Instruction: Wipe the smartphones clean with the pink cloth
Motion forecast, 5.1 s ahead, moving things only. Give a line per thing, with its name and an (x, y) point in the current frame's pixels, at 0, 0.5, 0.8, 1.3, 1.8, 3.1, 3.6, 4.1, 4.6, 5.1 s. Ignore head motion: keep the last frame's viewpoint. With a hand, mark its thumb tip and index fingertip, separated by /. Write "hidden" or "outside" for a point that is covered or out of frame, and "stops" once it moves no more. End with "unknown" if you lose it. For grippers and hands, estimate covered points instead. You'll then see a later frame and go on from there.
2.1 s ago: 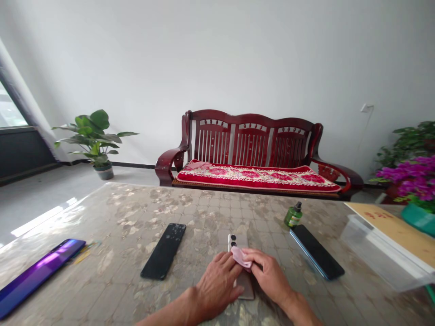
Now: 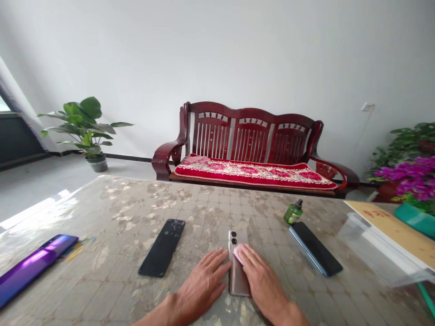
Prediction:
pink cloth: (239, 252) (238, 240) (239, 258) (235, 283) (235, 263) (235, 252) (224, 244) (222, 242) (226, 239) (250, 239)
rose-gold smartphone: (239, 264) (238, 263) (237, 266) (240, 265) (237, 258) (238, 251) stops
left hand: (221, 283)/(234, 266) (233, 294)/(242, 285) (229, 257)/(240, 258) (229, 257)/(252, 248) (226, 265)/(237, 245) (222, 266)/(227, 243) (222, 266)/(224, 237) (222, 265)/(225, 234) (220, 264)/(224, 232) (220, 265)/(224, 237)
right hand: (248, 266)/(234, 250) (246, 255)/(234, 237) (248, 271)/(234, 253) (249, 314)/(230, 284) (251, 284)/(230, 263) (251, 274)/(234, 252) (237, 261)/(224, 243) (232, 256)/(221, 240) (235, 252)/(225, 237) (261, 252)/(248, 238)

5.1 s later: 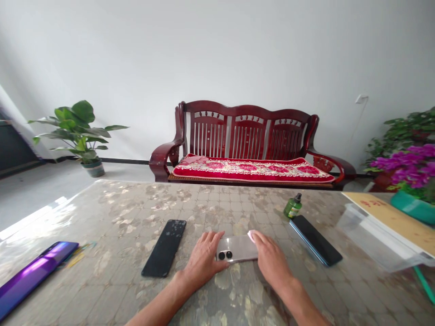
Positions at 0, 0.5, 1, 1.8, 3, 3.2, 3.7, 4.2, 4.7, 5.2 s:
pink cloth: (251, 235) (240, 252) (254, 237) (249, 238) (235, 229) (235, 238) (234, 239) (233, 235) (233, 226) (233, 230)
rose-gold smartphone: (240, 248) (240, 247) (239, 248) (235, 244) (233, 247) (232, 246) stops
left hand: (223, 262)/(225, 235) (224, 261)/(226, 238) (224, 262)/(227, 241) (223, 261)/(223, 241) (232, 272)/(240, 247) (234, 271)/(241, 250) (237, 270)/(242, 250) (237, 268)/(242, 253) (236, 273)/(240, 248) (235, 270)/(241, 251)
right hand: (263, 247)/(249, 234) (257, 275)/(238, 252) (266, 251)/(251, 233) (262, 257)/(248, 237) (241, 240)/(231, 227) (244, 253)/(232, 236) (243, 254)/(230, 237) (241, 249)/(230, 234) (239, 238)/(229, 225) (240, 243)/(230, 229)

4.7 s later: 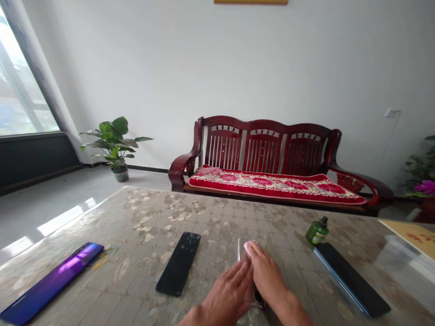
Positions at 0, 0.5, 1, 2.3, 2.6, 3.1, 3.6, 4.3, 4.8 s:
pink cloth: (249, 246) (249, 251) (250, 263) (249, 264) (243, 240) (250, 269) (254, 289) (260, 282) (259, 269)
left hand: (253, 305)/(257, 274) (253, 300)/(259, 278) (252, 302)/(260, 273) (253, 304)/(255, 294) (252, 301)/(254, 299) (252, 299)/(258, 294) (244, 283)/(246, 293) (235, 269)/(252, 252) (237, 276)/(238, 249)
right hand: (256, 261)/(245, 245) (257, 267)/(246, 249) (261, 285)/(248, 261) (261, 284)/(246, 261) (249, 252)/(240, 239) (261, 287)/(245, 268) (269, 309)/(249, 283) (280, 311)/(255, 280) (277, 294)/(255, 267)

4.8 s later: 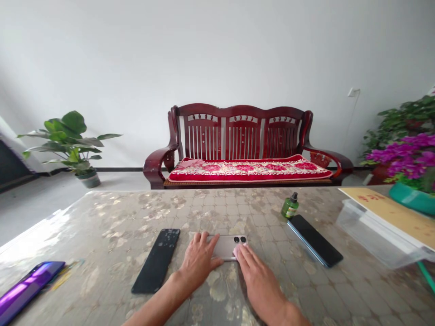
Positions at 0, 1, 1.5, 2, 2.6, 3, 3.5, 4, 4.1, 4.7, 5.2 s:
pink cloth: (238, 250) (233, 250) (235, 250) (249, 228) (240, 227) (245, 226) (256, 241) (236, 243) (239, 238) (233, 243) (238, 238)
left hand: (218, 260)/(219, 236) (218, 271)/(216, 245) (216, 270)/(214, 246) (216, 268)/(217, 242) (215, 268)/(221, 247) (216, 267)/(222, 247) (214, 266)/(220, 245) (220, 264)/(217, 245) (220, 263)/(217, 246) (225, 270)/(221, 249) (221, 262)/(222, 252)
right hand: (255, 268)/(235, 249) (249, 267)/(231, 249) (251, 268)/(233, 248) (258, 239)/(246, 225) (248, 241)/(234, 227) (254, 238)/(241, 224) (263, 248)/(251, 239) (247, 257)/(233, 241) (250, 251)/(236, 236) (243, 256)/(229, 242) (247, 247)/(234, 235)

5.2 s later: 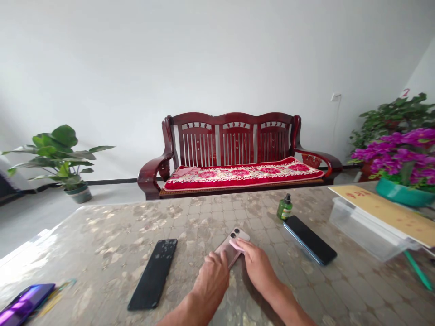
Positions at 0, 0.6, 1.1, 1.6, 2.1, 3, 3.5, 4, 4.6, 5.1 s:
pink cloth: (235, 244) (246, 240) (244, 242) (240, 245) (221, 248) (216, 227) (212, 227) (218, 222) (222, 226) (219, 226)
rose-gold smartphone: (228, 252) (216, 239) (217, 247) (220, 248) (221, 247) (222, 249) stops
left hand: (220, 270)/(220, 259) (203, 245)/(208, 244) (206, 275)/(210, 241) (209, 278)/(212, 243) (211, 283)/(222, 257) (218, 279)/(222, 262) (213, 278)/(221, 263) (211, 280)/(221, 264) (210, 283)/(222, 265) (212, 278)/(222, 265)
right hand: (244, 252)/(232, 240) (246, 242)/(240, 236) (245, 242)/(237, 240) (241, 244)/(234, 237) (231, 266)/(215, 250) (224, 236)/(212, 226) (222, 235)/(209, 227) (225, 230)/(213, 222) (229, 234)/(216, 223) (226, 236)/(212, 227)

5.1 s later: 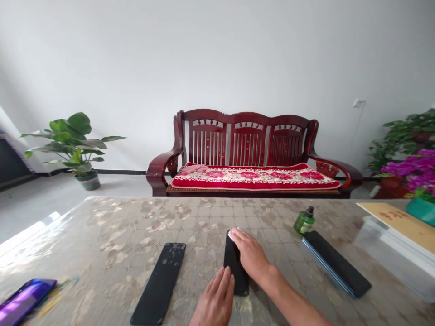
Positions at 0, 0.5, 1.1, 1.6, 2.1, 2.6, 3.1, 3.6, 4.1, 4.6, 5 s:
pink cloth: (232, 234) (234, 236) (234, 262) (235, 268) (242, 258) (245, 254) (245, 248) (241, 245) (243, 257) (246, 241) (243, 239)
left hand: (223, 293)/(234, 278) (222, 289)/(238, 278) (221, 279)/(235, 281) (233, 247)/(253, 248) (213, 267)/(221, 244) (223, 294)/(219, 258) (221, 288)/(223, 261) (222, 291)/(221, 260) (221, 289)/(221, 259) (218, 287)/(223, 261) (215, 291)/(226, 267)
right hand: (239, 247)/(224, 234) (241, 246)/(227, 236) (243, 277)/(229, 264) (243, 279)/(229, 267) (255, 270)/(239, 259) (255, 273)/(238, 255) (256, 267)/(239, 247) (250, 260)/(235, 244) (256, 278)/(236, 257) (257, 253)/(240, 239) (254, 253)/(237, 238)

